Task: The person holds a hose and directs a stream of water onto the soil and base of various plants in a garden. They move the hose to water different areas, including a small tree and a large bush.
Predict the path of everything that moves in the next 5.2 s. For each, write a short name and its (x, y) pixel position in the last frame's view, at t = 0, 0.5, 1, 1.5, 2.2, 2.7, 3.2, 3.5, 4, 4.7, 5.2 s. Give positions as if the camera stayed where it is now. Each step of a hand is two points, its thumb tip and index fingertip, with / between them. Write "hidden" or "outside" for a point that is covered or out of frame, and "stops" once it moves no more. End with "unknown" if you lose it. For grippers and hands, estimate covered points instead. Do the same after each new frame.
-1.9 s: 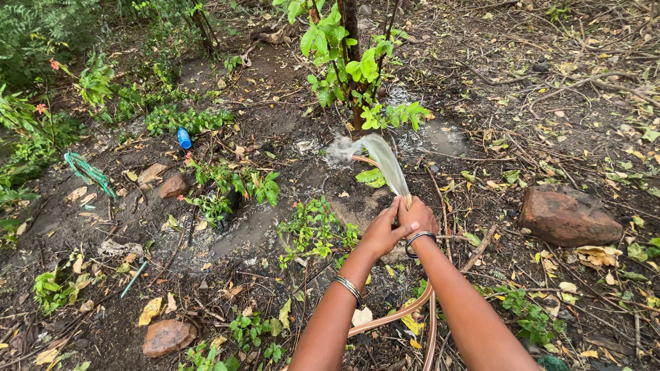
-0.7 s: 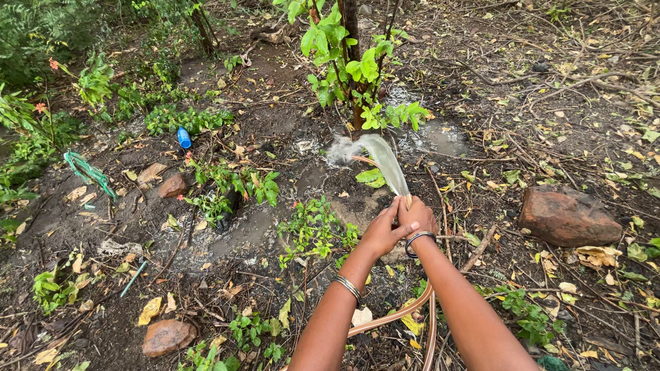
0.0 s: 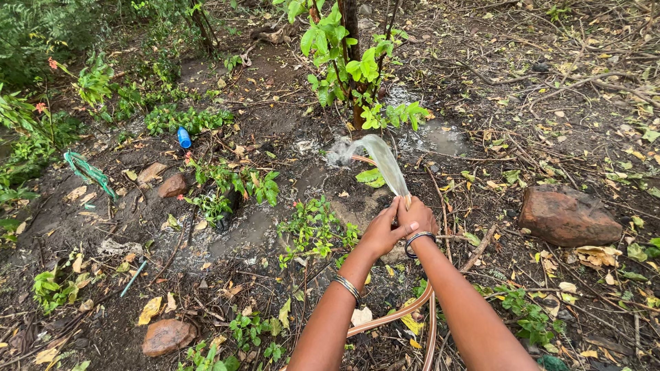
orange garden hose: (429, 293) (429, 292) (429, 292) (430, 293) (435, 296) (445, 291) (476, 326) (446, 355) (425, 346) (420, 197) (423, 282)
left hand: (418, 227)/(395, 196) (418, 227)/(395, 194) (419, 227)/(395, 194) (420, 226)/(397, 194) (426, 229)/(404, 196) (429, 246)/(410, 206) (429, 296)/(420, 272) (431, 292)/(421, 283) (423, 274)/(415, 269) (426, 219)/(414, 206) (384, 221)/(375, 205)
right hand: (399, 198)/(408, 206) (400, 197)/(408, 202) (401, 197)/(408, 203) (402, 196)/(410, 203) (408, 198)/(416, 207) (416, 206)/(417, 216) (455, 251)/(453, 267) (425, 269)/(423, 278) (411, 266)/(408, 271) (410, 194)/(404, 208) (370, 185)/(370, 202)

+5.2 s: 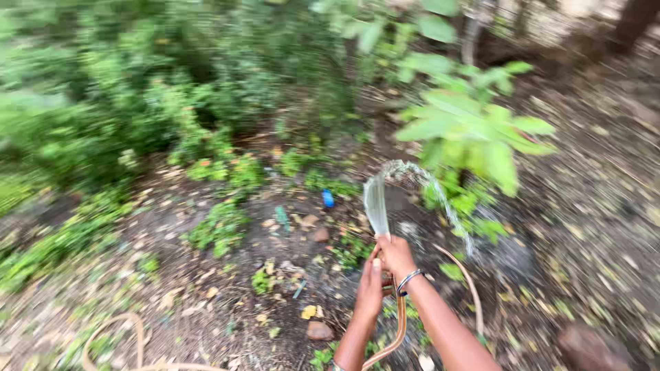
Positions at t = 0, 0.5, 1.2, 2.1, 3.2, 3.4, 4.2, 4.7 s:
orange garden hose: (401, 314) (282, 315) (201, 283) (145, 264) (111, 232) (98, 234) (15, 229) outside
left hand: (375, 261)/(377, 251) (218, 265)/(234, 257) (128, 252)/(144, 249) (94, 227)/(113, 225) (86, 229)/(105, 232) (71, 228)/(92, 229) outside outside
right hand: (380, 237)/(378, 248) (230, 248)/(234, 259) (160, 233)/(165, 247) (129, 227)/(137, 238) (112, 237)/(117, 245) (102, 234)/(107, 244) (2, 195)/(4, 205) outside

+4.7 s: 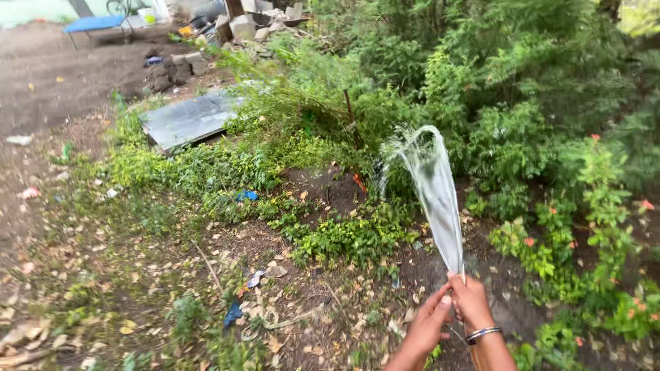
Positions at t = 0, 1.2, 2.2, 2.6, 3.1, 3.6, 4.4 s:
orange garden hose: (472, 350) (358, 215) (352, 192) (346, 164) (354, 181) (361, 184) (364, 188)
left hand: (446, 299)/(448, 286) (345, 180)/(356, 189) (337, 158)/(346, 160) (338, 161)/(345, 166) (352, 175)/(356, 180) (356, 178)/(364, 183) (362, 183)/(370, 188)
right hand: (454, 274)/(453, 288) (361, 176)/(357, 184) (355, 161)/(352, 167) (346, 161)/(345, 169) (354, 180)/(353, 188) (360, 183)/(360, 191) (361, 186)/(358, 194)

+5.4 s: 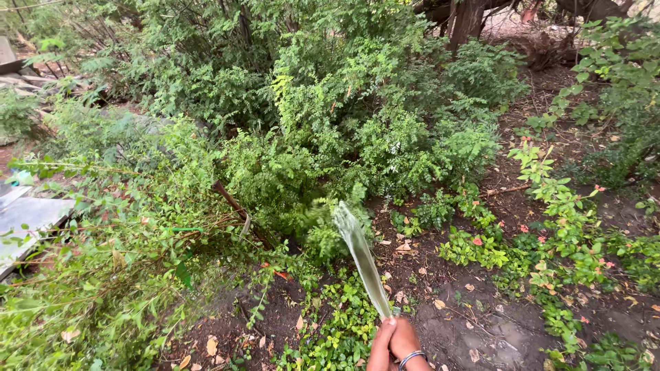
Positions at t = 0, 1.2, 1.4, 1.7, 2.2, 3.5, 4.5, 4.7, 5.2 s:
orange garden hose: (390, 319) (387, 316) (376, 310) (358, 298) (330, 266) (293, 264) (304, 266) stops
left hand: (391, 320)/(397, 315) (390, 317)/(395, 311) (377, 315)/(380, 307) (354, 302)/(358, 292) (325, 267)/(335, 264) (293, 265)/(301, 264) (302, 269)/(307, 263) stops
right hand: (383, 319)/(383, 330) (379, 316)/(377, 329) (371, 309)/(370, 319) (354, 296)/(354, 305) (326, 264)/(325, 272) (290, 262)/(289, 275) (300, 264)/(298, 278) stops

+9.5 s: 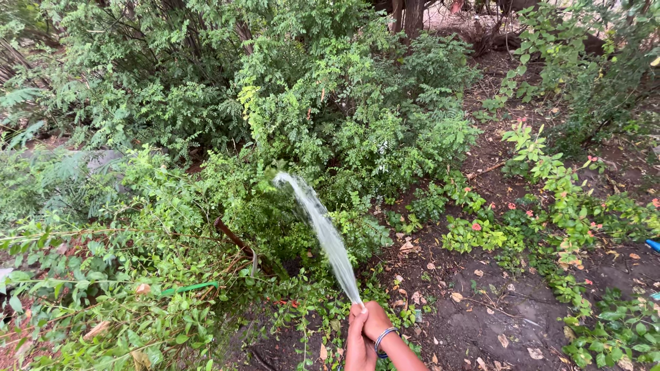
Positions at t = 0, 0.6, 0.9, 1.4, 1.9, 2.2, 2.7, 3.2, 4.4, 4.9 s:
orange garden hose: (360, 305) (354, 309) (353, 307) (355, 303) (414, 351) (427, 358) (440, 365) (422, 285) (464, 305) (469, 285)
left hand: (361, 311)/(363, 303) (357, 311)/(362, 306) (356, 310)/(361, 304) (352, 308)/(361, 303) (390, 310)/(392, 298) (404, 313)/(408, 300) (412, 314)/(416, 299) (417, 296)/(416, 284) (455, 263)/(441, 259) (460, 264)/(462, 266)
right hand: (353, 308)/(352, 323) (348, 312)/(354, 326) (349, 310)/(355, 322) (351, 305)/(353, 320) (399, 296)/(400, 308) (416, 299)/(416, 310) (419, 299)/(419, 311) (416, 281)/(411, 292) (435, 256)/(435, 268) (447, 229)/(450, 238)

